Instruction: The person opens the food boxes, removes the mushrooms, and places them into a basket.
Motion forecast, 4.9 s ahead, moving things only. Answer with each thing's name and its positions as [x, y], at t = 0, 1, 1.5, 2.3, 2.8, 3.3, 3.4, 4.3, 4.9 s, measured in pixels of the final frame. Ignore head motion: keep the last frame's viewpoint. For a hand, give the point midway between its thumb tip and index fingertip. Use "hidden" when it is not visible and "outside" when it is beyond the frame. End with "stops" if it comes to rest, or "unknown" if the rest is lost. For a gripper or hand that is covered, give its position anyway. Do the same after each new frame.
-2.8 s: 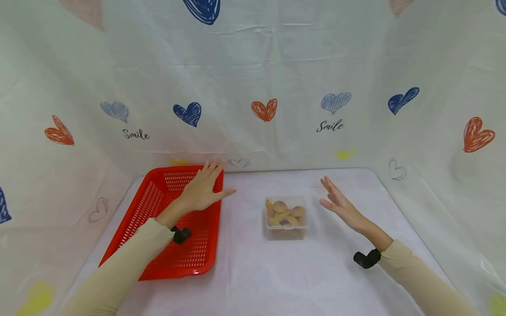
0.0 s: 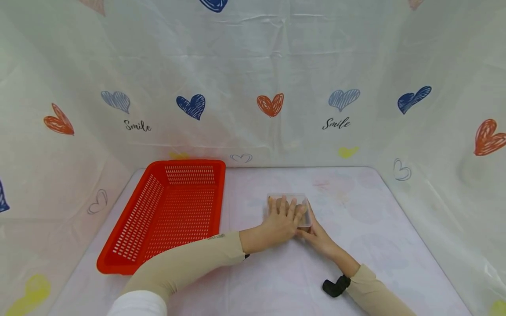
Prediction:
clear hinged food box lid: [288, 210] [288, 194] [286, 180] [286, 178] [284, 179] [284, 184] [284, 185] [283, 179] [284, 179]
left hand: [299, 222] [297, 199] [292, 175] [273, 159] [265, 165] [264, 173] [264, 174] [265, 163] [283, 181]

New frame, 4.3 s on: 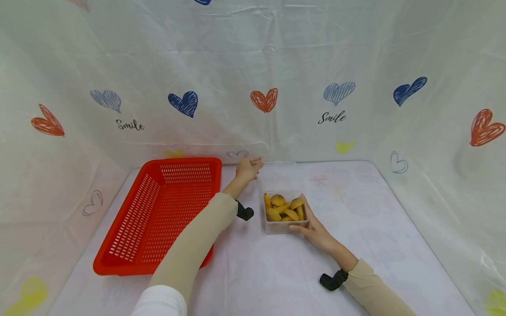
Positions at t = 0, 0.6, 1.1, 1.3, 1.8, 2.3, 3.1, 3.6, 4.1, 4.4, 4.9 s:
yellow mushroom with round cap: [277, 212] [277, 212] [277, 212] [278, 211] [278, 211] [278, 210] [276, 203] [261, 185] [231, 171] [215, 170] [201, 173]
left hand: [261, 160] [279, 178] [278, 210] [276, 214] [274, 219] [276, 216] [271, 205] [256, 186] [226, 172] [209, 170] [193, 174]

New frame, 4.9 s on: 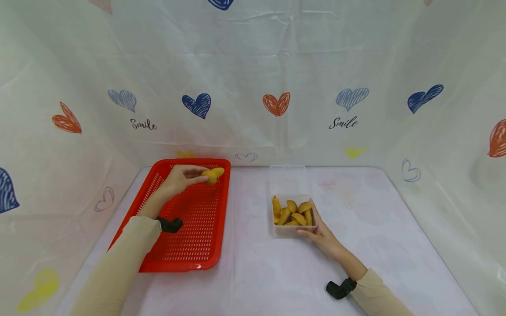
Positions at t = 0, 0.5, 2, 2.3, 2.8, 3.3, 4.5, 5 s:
yellow mushroom with round cap: [213, 175] [212, 184] [209, 189] stops
left hand: [204, 175] [203, 185] [216, 168] [236, 168] [273, 186] [292, 208] [298, 219] [297, 217]

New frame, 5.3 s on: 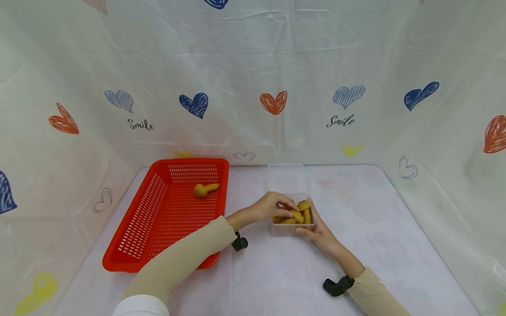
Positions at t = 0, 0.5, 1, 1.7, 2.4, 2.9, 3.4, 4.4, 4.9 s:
yellow mushroom with wide cap and thick stem: [295, 218] [295, 218] [293, 217] [284, 200] [251, 185] [227, 184] [209, 190] [208, 203] [207, 203]
left hand: [295, 216] [296, 219] [295, 217] [283, 190] [247, 174] [222, 173] [204, 180] [202, 194] [204, 184]

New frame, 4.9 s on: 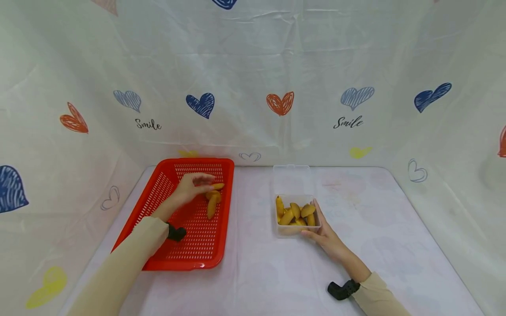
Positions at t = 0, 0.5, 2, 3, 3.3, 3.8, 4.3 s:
left hand: [210, 184] [235, 173] [308, 209] [310, 215] [311, 216] [310, 216] [308, 206]

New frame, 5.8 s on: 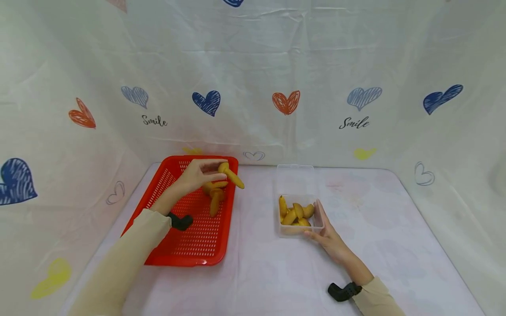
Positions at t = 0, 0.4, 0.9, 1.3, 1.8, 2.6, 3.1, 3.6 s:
yellow mushroom with long stem: [231, 175] [210, 177] [202, 187] [202, 188] [199, 193] stops
left hand: [223, 170] [202, 173] [193, 182] [190, 185] [190, 190] [193, 175] [225, 164] [267, 176]

